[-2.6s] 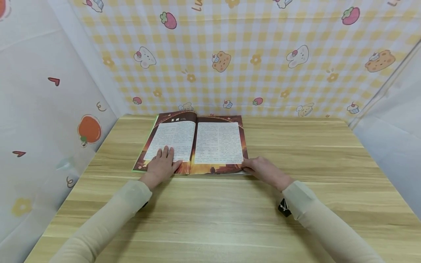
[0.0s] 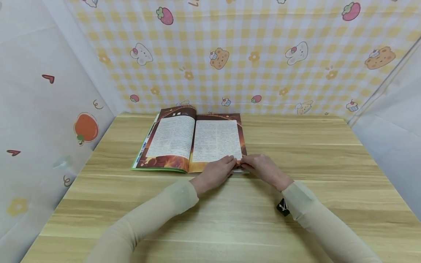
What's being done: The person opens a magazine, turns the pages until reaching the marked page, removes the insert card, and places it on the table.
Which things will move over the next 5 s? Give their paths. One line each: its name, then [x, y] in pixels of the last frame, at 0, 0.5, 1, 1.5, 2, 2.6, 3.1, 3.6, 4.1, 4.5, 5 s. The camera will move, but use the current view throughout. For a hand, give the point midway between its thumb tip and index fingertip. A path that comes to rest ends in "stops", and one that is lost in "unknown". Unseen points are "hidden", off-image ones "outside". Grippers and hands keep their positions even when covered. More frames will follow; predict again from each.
left hand: [234, 166] [234, 164] [234, 165] [236, 164] [236, 160] [227, 154] [203, 143] [178, 139] [180, 140] [179, 144] [182, 148]

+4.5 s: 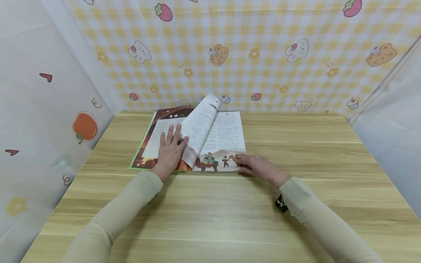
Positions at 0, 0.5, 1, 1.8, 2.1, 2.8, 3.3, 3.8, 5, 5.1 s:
left hand: [179, 143] [182, 146] [187, 149] [173, 152] [173, 152] [173, 153] [179, 153] stops

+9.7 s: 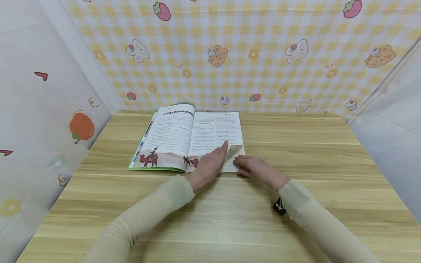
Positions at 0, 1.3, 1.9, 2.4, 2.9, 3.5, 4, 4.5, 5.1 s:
left hand: [221, 150] [225, 157] [221, 154] [202, 149] [193, 150] [175, 154] [172, 155] [176, 155] [176, 155]

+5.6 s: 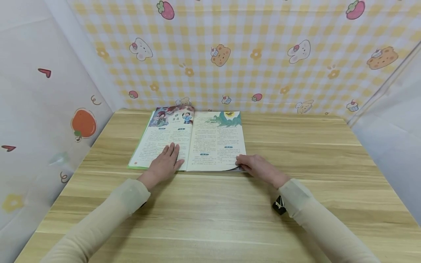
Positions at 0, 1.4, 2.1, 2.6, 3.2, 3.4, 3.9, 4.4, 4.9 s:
right hand: [236, 167] [236, 167] [237, 167] [237, 166] [238, 164] [237, 163] [238, 162] [240, 157] [241, 153]

